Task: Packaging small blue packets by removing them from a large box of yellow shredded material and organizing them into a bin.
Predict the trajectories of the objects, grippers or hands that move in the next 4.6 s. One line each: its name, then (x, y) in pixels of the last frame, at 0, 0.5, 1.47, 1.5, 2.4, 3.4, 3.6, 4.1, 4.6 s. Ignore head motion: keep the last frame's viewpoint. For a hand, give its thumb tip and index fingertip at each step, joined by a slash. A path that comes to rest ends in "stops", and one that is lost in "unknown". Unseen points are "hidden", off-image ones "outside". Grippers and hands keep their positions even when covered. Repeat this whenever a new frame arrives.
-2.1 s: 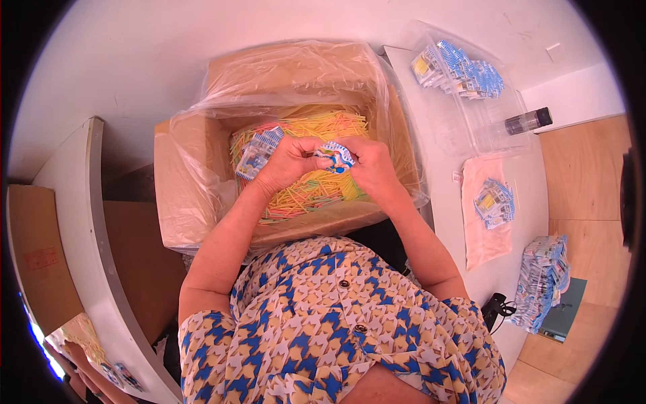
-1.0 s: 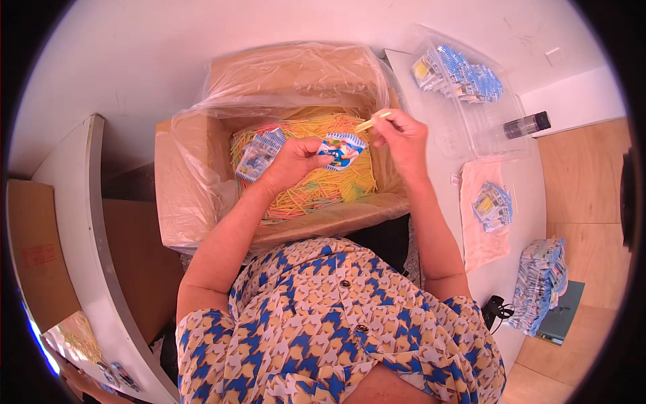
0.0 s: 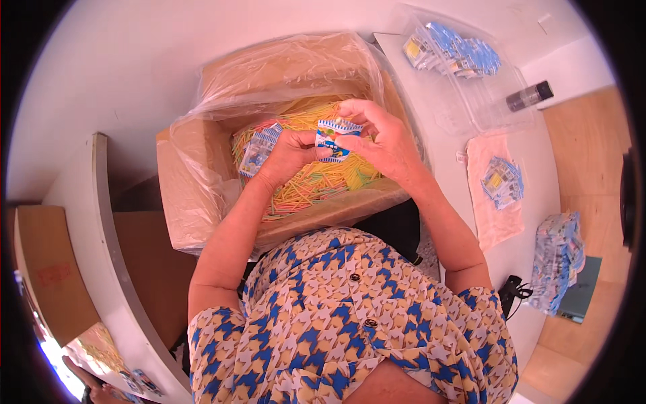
blue and white packet: (336, 140) (469, 174) (472, 160) (473, 161) hidden hidden hidden hidden hidden
stack of blue and white packets: (502, 182) (502, 182) (490, 171) (491, 173) (489, 179) (482, 178) (482, 177) (482, 180) (493, 174)
row of blue and white packets: (450, 53) (450, 53) (450, 53) (450, 53) (450, 53) (450, 53) (443, 60) (421, 62) (408, 61)
left hand: (330, 155)/(338, 144) (342, 178)/(349, 164) (468, 179)/(481, 135) (469, 179)/(480, 136) (466, 193)/(485, 159) (480, 122)/(482, 113) (473, 71)/(479, 58) (452, 63)/(460, 53) (444, 62)/(447, 54)
right hand: (343, 136)/(340, 123) (469, 169)/(471, 160) (494, 164)/(496, 162) (495, 165)/(496, 163) (479, 191)/(495, 166) (477, 187)/(487, 172) (476, 187)/(487, 172) (477, 192)/(489, 173) (489, 186)/(499, 164)

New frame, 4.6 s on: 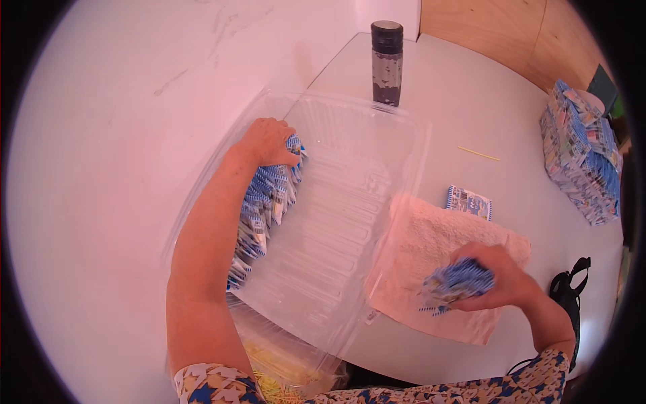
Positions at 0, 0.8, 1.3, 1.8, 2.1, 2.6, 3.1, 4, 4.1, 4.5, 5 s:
stack of blue and white packets: (456, 285) (287, 113) (290, 122) (287, 131) (287, 131) hidden hidden hidden hidden hidden hidden
row of blue and white packets: (264, 205) (268, 198) (261, 195) (240, 192) (241, 222) stops
blue and white packet: hidden hidden hidden hidden hidden (243, 374) (247, 363) (238, 357) (240, 355) (248, 353) (261, 361)
left hand: (292, 158)/(289, 138) (288, 164)/(291, 144) (287, 152)/(278, 121) (278, 224)/(280, 214) (202, 270)/(198, 263) (240, 378)/(232, 377) (233, 371)/(229, 367) (237, 365)/(234, 363) (240, 364)/(238, 362) (243, 362)/(245, 360) (253, 367)/(257, 366)
right hand: (460, 306)/(459, 259) (289, 126)/(290, 112) (291, 118)/(291, 107) (310, 180)/(307, 173) (322, 339)/(293, 317) (327, 307)/(320, 306) (293, 386)/(269, 388) (293, 352)/(292, 348) (311, 349)/(308, 348) (320, 343)/(321, 341) (315, 336)/(312, 334)

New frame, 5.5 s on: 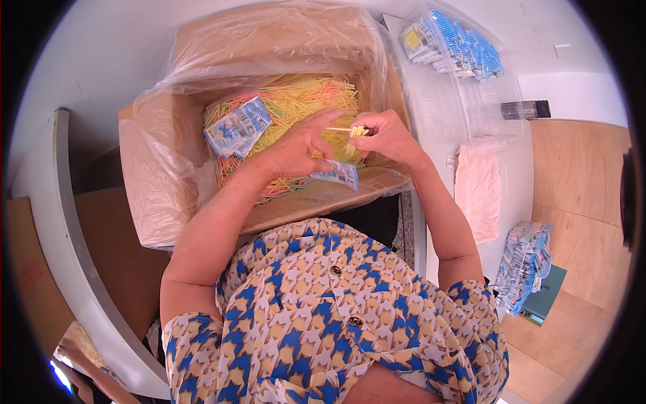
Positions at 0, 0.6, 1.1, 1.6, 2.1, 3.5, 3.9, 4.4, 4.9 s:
blue and white packet: (336, 174) (338, 173) (321, 137) (326, 134) (322, 137) (335, 124) (333, 125) (331, 122) (400, 121)
bunch of yellow sticks: (353, 138) (344, 146) (310, 94) (313, 91) (310, 94) (364, 153) (370, 118) (348, 98) hidden
left hand: (328, 168)/(327, 164) (329, 167)/(329, 161) (317, 136)/(309, 139) (318, 127)/(310, 132) (314, 130)/(310, 132) (324, 119)/(329, 123) (322, 127)/(325, 120) (321, 124)/(326, 121) (283, 123)/(285, 111)
right hand: (353, 141)/(355, 142) (349, 149)/(353, 144) (341, 127)/(337, 122) (333, 156)/(324, 145) (342, 154)/(334, 149) (355, 141)/(359, 137) (355, 88)/(368, 99) (337, 98)/(346, 95) (440, 123)/(450, 106)

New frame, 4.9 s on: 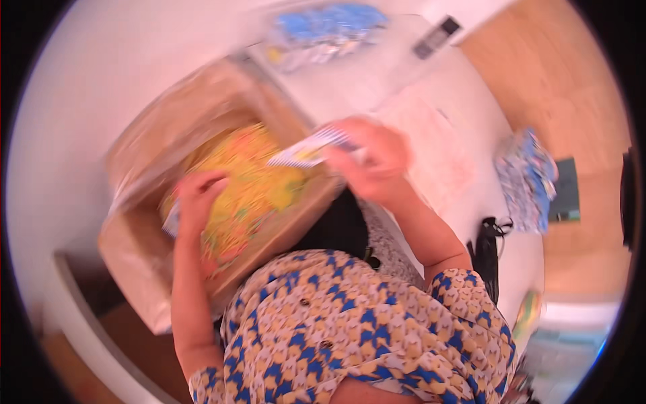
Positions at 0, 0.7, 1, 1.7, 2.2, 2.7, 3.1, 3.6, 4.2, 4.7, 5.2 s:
blue and white packet: (311, 148) (427, 120) stops
blue and white packet: hidden (190, 204) (184, 208) (210, 173) (207, 161) (215, 167) (265, 200) (258, 197) (252, 193) (231, 175) (242, 185)
bunch of yellow sticks: hidden hidden hidden hidden hidden (279, 185) (246, 165) (242, 167) (253, 155) (282, 168) (251, 159)
left hand: (221, 186)/(219, 174) (185, 208)/(168, 191) (166, 205)/(165, 203) (201, 175)/(205, 175) (202, 165)/(201, 163) (210, 173)/(212, 171) (259, 202)/(260, 197) (251, 194)/(252, 189) (243, 187)/(244, 185) (229, 181)/(230, 178) (237, 188)/(238, 182)
right hand: (344, 138)/(345, 118) (450, 88)/(465, 79) (346, 127)/(353, 113) (221, 166)/(222, 164) (279, 188)/(277, 187) (284, 181)/(279, 179) (247, 179)/(250, 178) (239, 159)/(237, 155) (240, 148)/(249, 148) (262, 163)/(276, 163) (230, 140)/(246, 147)

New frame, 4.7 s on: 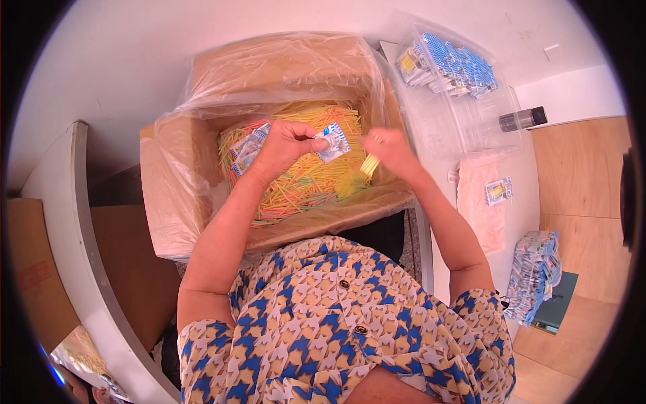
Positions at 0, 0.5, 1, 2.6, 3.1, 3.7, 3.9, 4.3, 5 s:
blue and white packet: (331, 142) (337, 156) (333, 152) (486, 191) stops
bunch of yellow sticks: (370, 163) (357, 139) (348, 129) hidden hidden hidden hidden hidden hidden
blue and white packet: hidden hidden hidden (257, 147) (261, 148) (302, 120) (306, 124) (309, 127) (336, 182)
left hand: (323, 146)/(324, 144) (328, 156)/(332, 152) (327, 149)/(331, 148) (232, 144)/(232, 135) (237, 137)/(239, 136) (291, 122)/(287, 125) (296, 125)/(289, 129) (299, 130)/(296, 133) (329, 175)/(330, 176)
right hand: (357, 148)/(367, 156) (349, 113)/(358, 127) (336, 137)/(344, 125) (362, 161)/(353, 156) (300, 140)/(301, 127) (344, 182)/(342, 178) (340, 191)/(339, 188) (347, 185)/(345, 183) (325, 145)/(333, 145)

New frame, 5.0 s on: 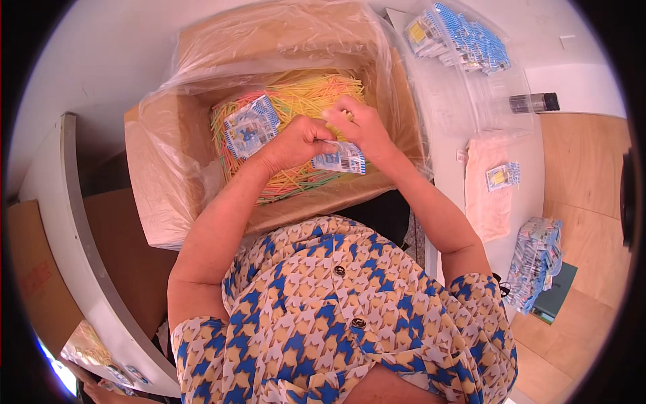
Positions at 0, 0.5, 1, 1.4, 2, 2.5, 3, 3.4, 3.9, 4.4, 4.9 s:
blue and white packet: (340, 158) (332, 117) (335, 124) (402, 136) (496, 179) stops
bunch of yellow sticks: (343, 117) (375, 114) (357, 105) hidden hidden hidden hidden hidden hidden hidden hidden
blue and white packet: hidden hidden hidden hidden (256, 118) (264, 106) (270, 113) (307, 120) (338, 147) (336, 136) (341, 152)
bunch of yellow sticks: hidden hidden hidden hidden hidden hidden hidden (357, 109) (348, 102) (335, 102) (345, 108)
left hand: (332, 151)/(333, 151) (322, 125)/(325, 121) (326, 125)/(331, 123) (291, 116)/(290, 106) (242, 127)/(236, 107) (253, 101)/(248, 100) (253, 99)/(247, 98) (300, 108)/(298, 114) (335, 138)/(335, 140) (330, 127)/(334, 126) (336, 142)/(338, 141)
right hand: (328, 118)/(337, 118) (367, 93)/(377, 100) (342, 108)/(356, 104) (423, 133)/(426, 120) (512, 173)/(521, 167) (362, 130)/(361, 132) (357, 122)/(354, 122) (361, 117)/(362, 116) (336, 112)/(328, 110) (337, 113)/(323, 112) (327, 110)/(336, 109)

